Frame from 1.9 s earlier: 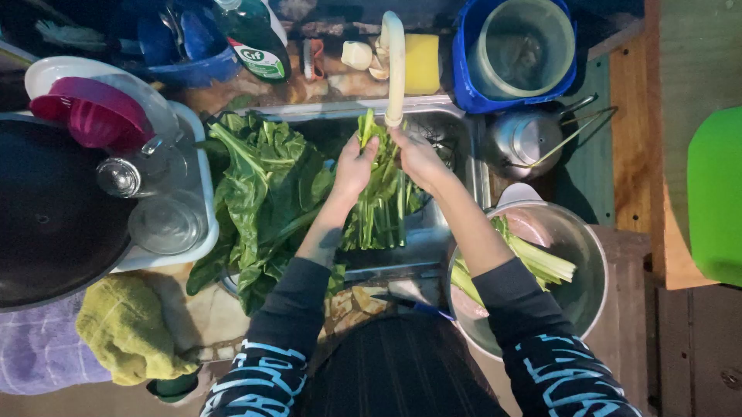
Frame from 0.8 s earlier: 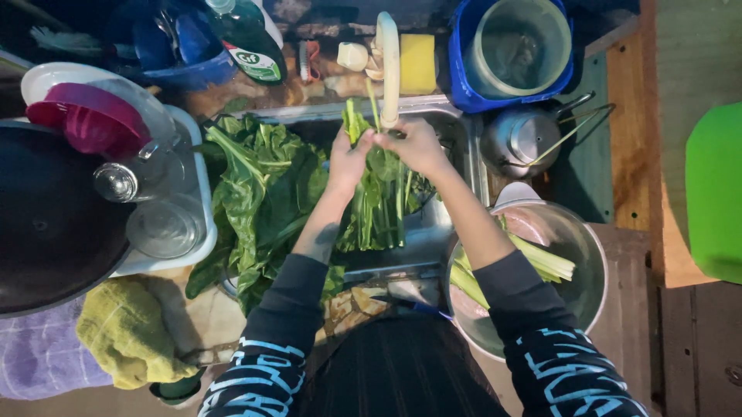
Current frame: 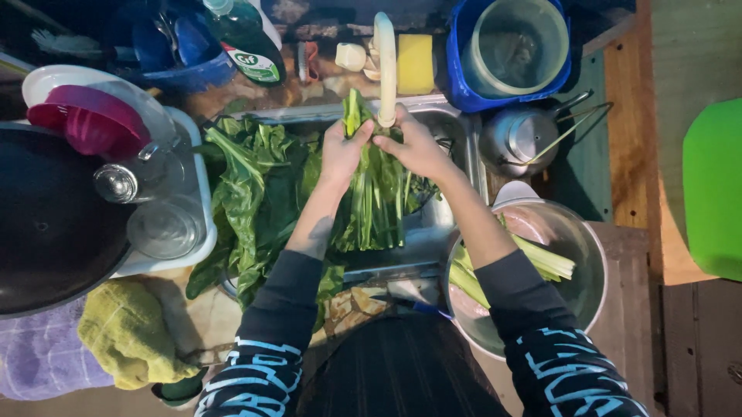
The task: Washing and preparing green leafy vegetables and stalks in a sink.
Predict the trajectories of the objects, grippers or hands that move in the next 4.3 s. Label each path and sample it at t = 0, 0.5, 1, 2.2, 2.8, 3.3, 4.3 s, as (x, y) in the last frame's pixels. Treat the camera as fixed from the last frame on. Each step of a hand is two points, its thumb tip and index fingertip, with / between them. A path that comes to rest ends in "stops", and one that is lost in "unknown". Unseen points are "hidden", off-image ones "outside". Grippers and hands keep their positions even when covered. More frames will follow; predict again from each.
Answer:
leafy chard stalk bunch: (364, 130) (350, 121) (344, 121) (367, 132) (377, 128) (424, 139) (500, 251)
left hand: (371, 123)/(371, 122) (349, 100)/(348, 96) (335, 99)/(336, 94) (373, 113)/(374, 113) (383, 134)/(364, 106) (382, 188)/(378, 160) (382, 224)/(373, 220)
right hand: (377, 140)/(380, 115) (378, 156)/(379, 150) (381, 158)/(380, 147) (394, 123)/(384, 111) (378, 122)/(373, 117) (429, 124)/(419, 121) (505, 255)/(516, 237)

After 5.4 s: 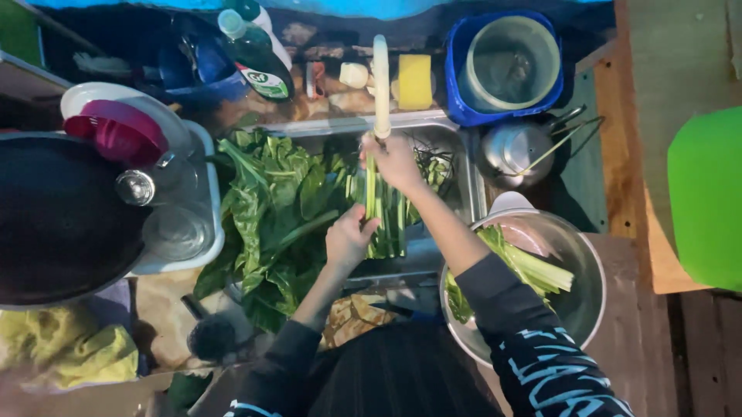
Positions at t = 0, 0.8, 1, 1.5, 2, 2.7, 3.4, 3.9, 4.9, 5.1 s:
single green chard stalk: (371, 188) (368, 162) (372, 154) (388, 124) (371, 160) (382, 140) (389, 126) (499, 152) hidden hidden
left hand: (378, 221)/(366, 218) (368, 181)/(376, 183) (371, 158)/(380, 160) (377, 147)/(385, 157) (364, 183)/(374, 183) (378, 140)/(387, 148) (364, 164)/(364, 158) (373, 215)/(374, 211) (380, 190)/(368, 189) (379, 192)/(366, 188)
right hand: (365, 140)/(363, 146) (371, 145)/(366, 136) (372, 138)/(369, 129) (396, 102)/(396, 105) (365, 143)/(370, 135) (377, 131)/(380, 125) (380, 130)/(385, 120) (494, 156)/(499, 138) (405, 175)/(411, 161) (366, 159)/(372, 147)

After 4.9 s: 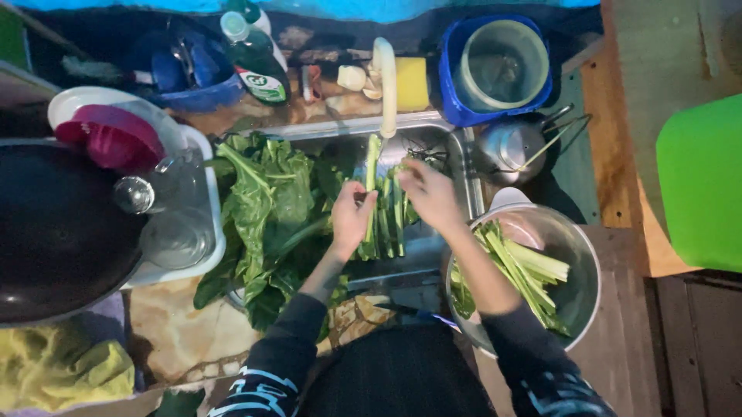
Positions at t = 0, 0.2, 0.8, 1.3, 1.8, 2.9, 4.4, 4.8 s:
single green chard stalk: (371, 180) (370, 177) (367, 176) (369, 173) (371, 169) (390, 129) hidden hidden
left hand: (375, 193)/(363, 193) (374, 195)/(361, 191) (368, 191)/(356, 188) (371, 193)/(359, 176) (366, 185)/(372, 175) (363, 162)/(372, 161) (356, 230)/(355, 220) (363, 268)/(345, 262)
right hand: (401, 178)/(406, 163) (361, 162)/(366, 150) (370, 140)/(368, 142) (373, 136)/(373, 141) (373, 134)/(372, 134) (389, 129)/(392, 116) (415, 192)/(418, 189) (361, 217)/(376, 216)

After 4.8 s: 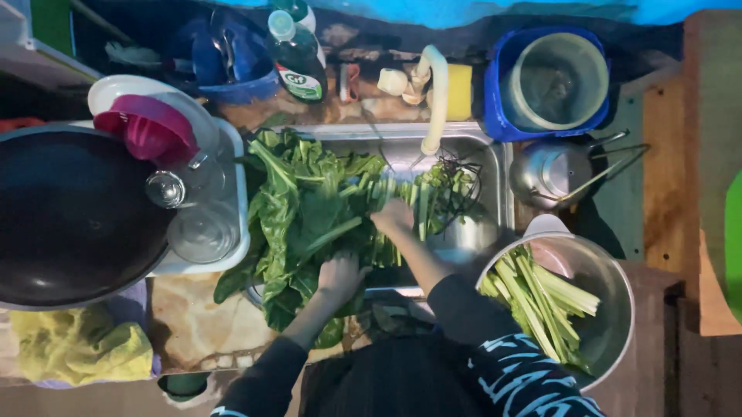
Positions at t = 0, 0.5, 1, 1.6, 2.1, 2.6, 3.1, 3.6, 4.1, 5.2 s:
bunch of pale chard stalks: (387, 203) (382, 196) (385, 181) (388, 191) (389, 186) (396, 168) (397, 180) (388, 191) (377, 167) (396, 155)
left hand: (369, 269)/(352, 261) (370, 259)/(360, 232) (386, 194)/(395, 198) (388, 204)/(401, 202) (388, 195)/(400, 197) (396, 149)/(401, 150) (398, 176)/(406, 175) (389, 190)/(397, 189) (379, 175)/(378, 173) (396, 178)/(397, 177)
right hand: (371, 217)/(386, 217) (374, 208)/(392, 193) (375, 180)/(376, 171) (380, 145)/(388, 145) (386, 136)/(390, 131) (406, 128)/(407, 116) (390, 133)/(399, 119) (399, 134)/(395, 131) (389, 143)/(392, 147) (414, 109)/(402, 111)

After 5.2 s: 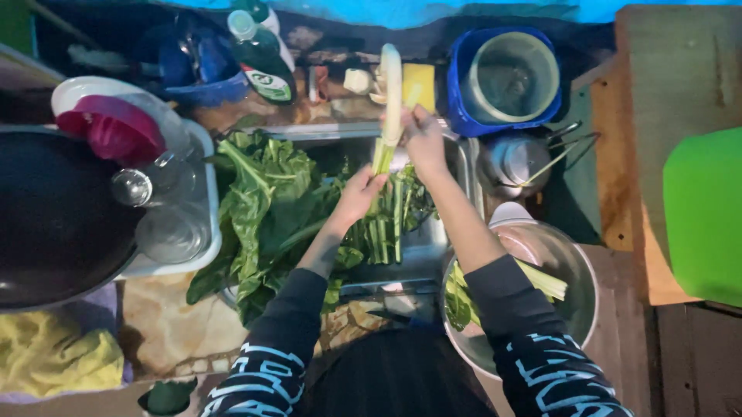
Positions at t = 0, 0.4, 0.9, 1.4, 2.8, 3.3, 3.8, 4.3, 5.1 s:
bunch of pale chard stalks: (385, 153) (388, 161) (384, 171) (404, 130) (503, 278) (515, 285) hidden hidden hidden
bunch of thin green chard stalks: hidden hidden hidden hidden (348, 203) (342, 195) (351, 187) (374, 185) (382, 179)
slender pale chard stalk: hidden hidden hidden hidden hidden hidden hidden (339, 196) (361, 171)
left hand: (385, 177)/(386, 176) (372, 180)/(380, 180) (375, 173)/(384, 180) (386, 172)/(395, 178) (356, 227)/(340, 223) (350, 217)/(336, 213) (356, 218)/(344, 215) (348, 219)/(343, 214) (374, 191)/(365, 167)
right hand: (401, 108)/(390, 110) (430, 105)/(418, 107) (380, 143)/(380, 145) (401, 116)/(401, 110) (490, 280)/(515, 252) (441, 233)/(452, 207) (340, 185)/(359, 182) (369, 141)/(367, 140) (375, 128)/(369, 137)

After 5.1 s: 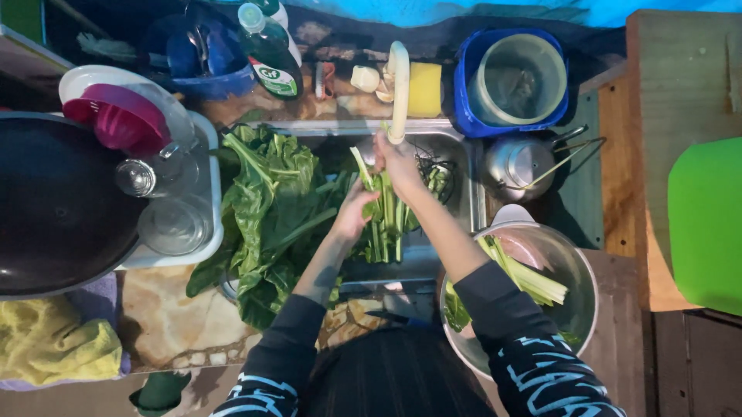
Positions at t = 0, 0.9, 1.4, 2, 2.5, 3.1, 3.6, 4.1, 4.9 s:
bunch of thin green chard stalks: (385, 185) (380, 180) (376, 168) (371, 164) (374, 157) (397, 143) (438, 145) (506, 280) (490, 294)
slender pale chard stalk: (364, 176) (354, 177) (353, 168) (350, 166) (353, 160) (373, 151) (378, 159) (378, 163) (421, 178)
left hand: (376, 196)/(367, 172) (370, 186)/(378, 181) (375, 184)/(374, 175) (371, 181)/(372, 174) (373, 174)/(373, 168) (386, 170)/(391, 168) (387, 175)/(391, 173) (382, 164)/(389, 159) (415, 187)/(419, 177)
right hand: (379, 134)/(373, 143) (370, 155)/(379, 145) (388, 126)/(383, 125) (388, 126)/(385, 136) (377, 163)/(375, 150) (402, 128)/(399, 122) (440, 127)/(445, 120) (505, 276)/(520, 270) (481, 314)/(484, 266)

